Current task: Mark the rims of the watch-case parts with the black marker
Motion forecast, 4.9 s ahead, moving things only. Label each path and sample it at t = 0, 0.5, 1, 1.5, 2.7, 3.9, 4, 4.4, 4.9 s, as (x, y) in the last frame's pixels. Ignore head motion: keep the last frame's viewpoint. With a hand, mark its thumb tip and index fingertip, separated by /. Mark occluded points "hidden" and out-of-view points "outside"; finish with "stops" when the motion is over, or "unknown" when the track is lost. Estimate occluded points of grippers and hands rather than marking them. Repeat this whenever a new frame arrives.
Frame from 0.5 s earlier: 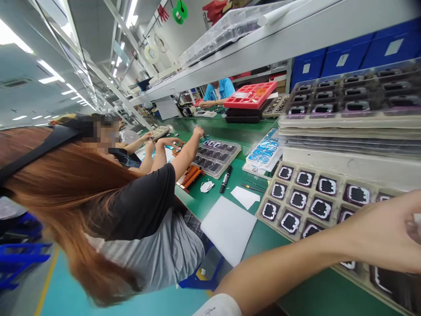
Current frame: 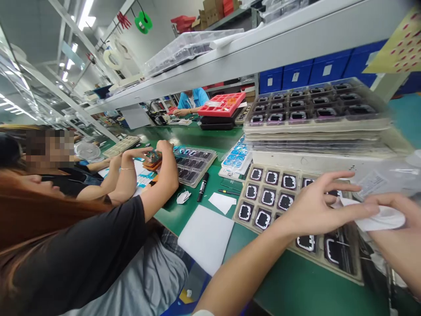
white cleaning wipe: (376, 218) (369, 214) (360, 215) (340, 221) hidden hidden hidden (321, 212) (342, 203)
left hand: (387, 217)/(359, 172) (398, 235)/(380, 193) (347, 200)/(351, 192) (357, 183)/(351, 175) outside/(366, 166) (389, 197)/(343, 151) (385, 196)/(343, 151) (342, 174)/(360, 172) (317, 166)/(321, 167)

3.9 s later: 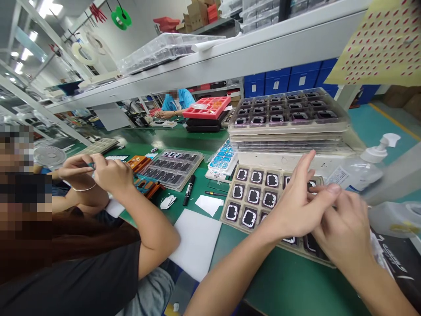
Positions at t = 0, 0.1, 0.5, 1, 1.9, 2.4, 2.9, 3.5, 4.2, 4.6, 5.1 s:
white cleaning wipe: hidden hidden (299, 206) (316, 196) (316, 203) outside outside outside outside outside (334, 189)
left hand: (347, 186)/(313, 149) (344, 185)/(313, 149) (312, 169)/(327, 167) (293, 163)/(296, 164) (332, 198)/(321, 198) (321, 194)/(313, 189) (325, 196)/(322, 192) (327, 198)/(325, 195) (329, 200)/(328, 197) (329, 200)/(329, 198) (324, 178)/(330, 177)
right hand: (310, 206)/(309, 198) (306, 210)/(302, 206) (301, 211)/(307, 215) (322, 200)/(318, 200) (325, 194)/(326, 196) outside (404, 236)/(415, 208) (396, 227)/(401, 203) (416, 222)/(401, 203) outside (341, 177)/(332, 182)

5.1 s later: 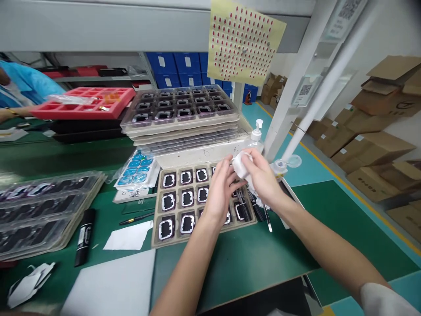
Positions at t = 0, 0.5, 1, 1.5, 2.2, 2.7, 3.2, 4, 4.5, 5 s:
white cleaning wipe: (241, 164) (212, 186) (215, 180) (200, 178) hidden hidden hidden (238, 171) (237, 169) (234, 172)
left hand: (231, 158)/(237, 156) (195, 162)/(221, 155) (195, 161)/(222, 147) (177, 161)/(203, 143) (215, 166)/(232, 142) (199, 159)/(230, 140) unknown
right hand: (242, 154)/(239, 159) (219, 180)/(208, 175) (221, 186)/(212, 169) (203, 221)/(201, 174) (210, 188)/(197, 146) (208, 197)/(196, 160) (250, 156)/(234, 141) (243, 169)/(241, 162) (241, 169)/(240, 165) (242, 172)/(236, 169)

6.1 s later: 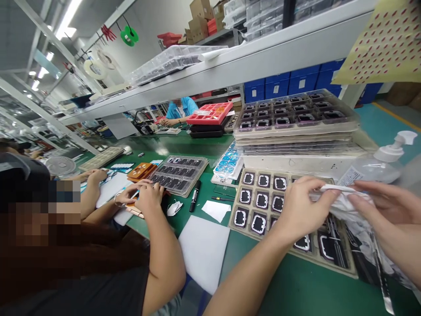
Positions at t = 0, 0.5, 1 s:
white cleaning wipe: (343, 198) (342, 202) (336, 205)
left hand: (341, 190)/(341, 194) (329, 191)/(346, 179) (333, 203)/(358, 171)

